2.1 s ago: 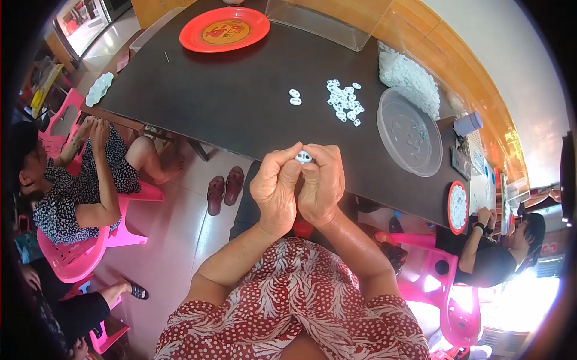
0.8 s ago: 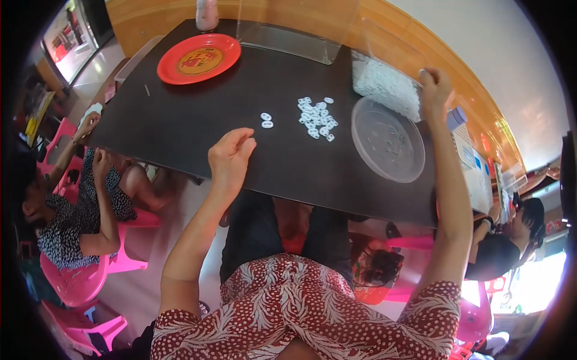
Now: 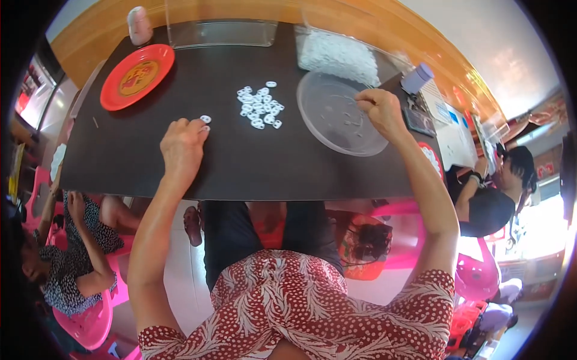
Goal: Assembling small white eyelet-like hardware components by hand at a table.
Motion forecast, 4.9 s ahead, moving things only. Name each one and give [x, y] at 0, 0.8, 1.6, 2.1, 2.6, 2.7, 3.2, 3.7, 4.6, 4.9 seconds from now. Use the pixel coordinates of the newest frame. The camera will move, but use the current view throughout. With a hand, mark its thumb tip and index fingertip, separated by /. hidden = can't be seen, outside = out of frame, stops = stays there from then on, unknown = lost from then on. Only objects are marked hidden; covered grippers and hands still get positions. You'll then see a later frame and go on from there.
white oval two-hole shell: [206, 129] [210, 139] [223, 146] [218, 139] [213, 133] stops
left hand: [204, 131]/[202, 125] [208, 139]/[202, 136] [227, 147]/[225, 147] [223, 135]/[227, 129] [258, 127]/[260, 125] [261, 130]/[259, 128] [259, 128]/[258, 128] [250, 123]/[249, 120] [252, 162]/[255, 158] [249, 167]/[253, 161]
right hand: [363, 102]/[359, 98] [324, 112]/[329, 114] [335, 118]/[336, 114] [338, 124]/[335, 120] stops

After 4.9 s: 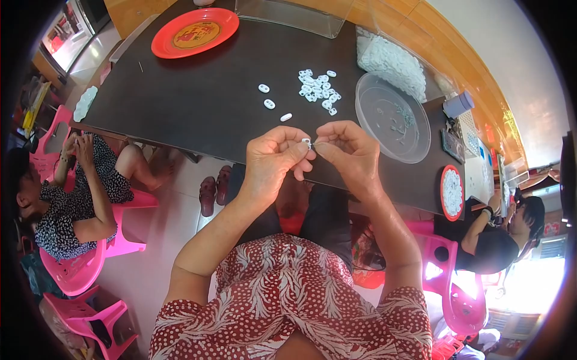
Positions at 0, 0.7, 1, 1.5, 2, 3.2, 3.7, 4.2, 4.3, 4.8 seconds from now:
white oval two-hole shell: [286, 117] [286, 117] [286, 117] [286, 117] [286, 117] [286, 136] [287, 137] stops
small white plastic insert: [307, 142] [303, 150] [291, 145] [290, 145] [277, 139] [267, 126] [270, 130] [266, 133] [267, 134] [273, 142]
tiny metal spring: [314, 144] [308, 149] [297, 146] [295, 145] [285, 139] [274, 124] [278, 129] [274, 131] [275, 132] [281, 141]
left hand: [304, 143]/[308, 138] [305, 153]/[307, 147] [293, 149]/[296, 146] [291, 149]/[294, 145] [277, 142]/[280, 136] [266, 126]/[270, 122] [269, 132]/[272, 128] [266, 135]/[268, 130] [267, 135]/[269, 131] [274, 144]/[276, 135]
right hand: [322, 144]/[321, 131] [312, 150]/[310, 139] [304, 146]/[301, 139] [301, 147]/[300, 148] [304, 130]/[302, 125] [294, 138]/[289, 128] [290, 140]/[288, 133] [289, 141]/[287, 132] [291, 141]/[289, 132] [295, 137]/[290, 134]

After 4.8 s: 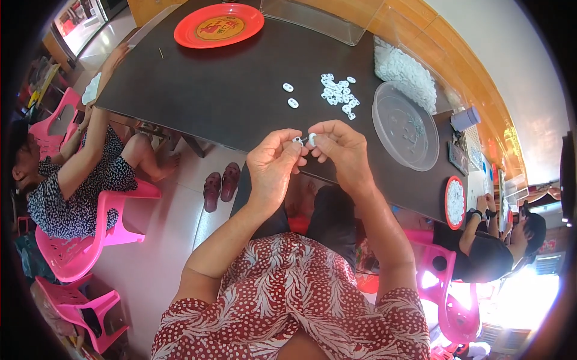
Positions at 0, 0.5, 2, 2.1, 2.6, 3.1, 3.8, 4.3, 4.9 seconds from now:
white oval two-hole shell: [312, 139] [310, 136] [306, 137] [306, 138] [306, 141] [302, 144] [299, 148] stops
left hand: [297, 142]/[300, 134] [299, 144]/[301, 137] [300, 140]/[303, 127] [299, 136]/[302, 128] [296, 133]/[302, 128] [295, 139]/[301, 133] [292, 144]/[298, 138] [289, 147]/[294, 140] [287, 148]/[292, 144]
right hand: [317, 137]/[312, 134] [317, 135]/[313, 128] [309, 146]/[306, 133] [308, 151]/[306, 134] [308, 149]/[309, 132] [306, 154]/[308, 136] [299, 159]/[305, 138] [299, 159]/[303, 140] [296, 158]/[300, 141]

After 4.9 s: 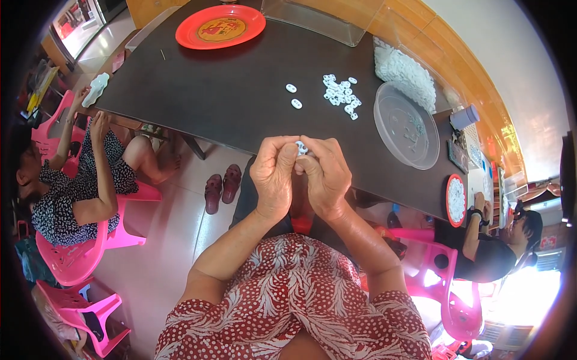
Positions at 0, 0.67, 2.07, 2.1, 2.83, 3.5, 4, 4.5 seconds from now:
white oval two-hole shell: [301, 148] [300, 150] [302, 153] [302, 153] [294, 151] [293, 154] [293, 147] [290, 154]
left hand: [293, 148]/[298, 144] [290, 151]/[294, 143] [292, 152]/[296, 150] [292, 152]/[296, 151] [281, 150]/[288, 149] [283, 153]/[286, 155] [280, 147]/[287, 141] [280, 160]/[286, 148]
right hand: [301, 158]/[305, 140] [296, 161]/[305, 139] [299, 157]/[305, 146] [299, 157]/[305, 145] [290, 158]/[297, 141] [290, 158]/[297, 145] [295, 156]/[296, 139] [285, 161]/[294, 143]

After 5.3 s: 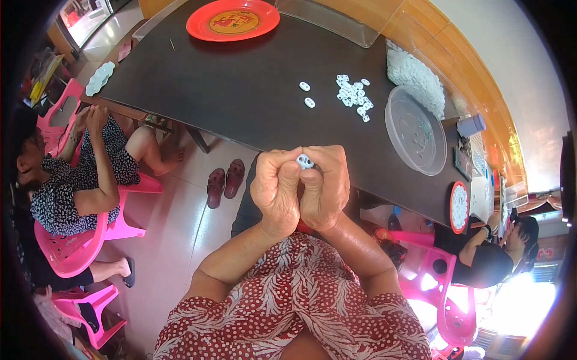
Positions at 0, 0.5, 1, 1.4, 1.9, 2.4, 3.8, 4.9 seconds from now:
white oval two-hole shell: [305, 162] [305, 166] [302, 157] [311, 151] [445, 83] [433, 89] hidden hidden
left hand: [294, 167]/[298, 156] [297, 171]/[299, 161] [290, 158]/[296, 154] [301, 149]/[298, 133] [298, 127]/[300, 119] [333, 97]/[340, 96] [336, 97]/[340, 96] [336, 145]/[341, 142]
right hand: [295, 166]/[310, 150] [296, 170]/[309, 156] [295, 161]/[307, 147] [312, 160]/[320, 147] [447, 88]/[447, 84] [432, 93]/[435, 87] [417, 143]/[414, 140] [412, 118]/[409, 113]

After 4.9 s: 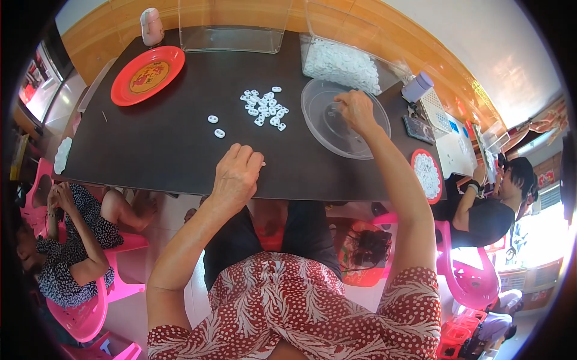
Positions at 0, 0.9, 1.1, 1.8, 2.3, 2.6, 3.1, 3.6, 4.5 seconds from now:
small white plastic insert: [263, 164] [254, 159] [255, 165] [243, 176] [241, 180] [240, 183] [235, 180] [236, 181] [210, 159]
tiny metal spring: hidden [332, 124] [310, 136] [248, 174] [247, 178] [248, 181] [242, 179] [241, 179] [217, 157]
left hand: [257, 164]/[258, 161] [252, 159]/[254, 151] [253, 167]/[254, 159] [241, 176]/[244, 166] [241, 184]/[238, 167] [241, 187]/[236, 170] [237, 185]/[230, 167] [237, 183]/[232, 167] [211, 160]/[210, 149]
right hand: [341, 105]/[337, 101] [335, 126]/[337, 122] [314, 139]/[312, 133] [257, 177]/[252, 171] [253, 178]/[252, 169] [253, 183]/[251, 173] [248, 182]/[246, 173] [249, 180]/[248, 179] [228, 131]/[228, 126]

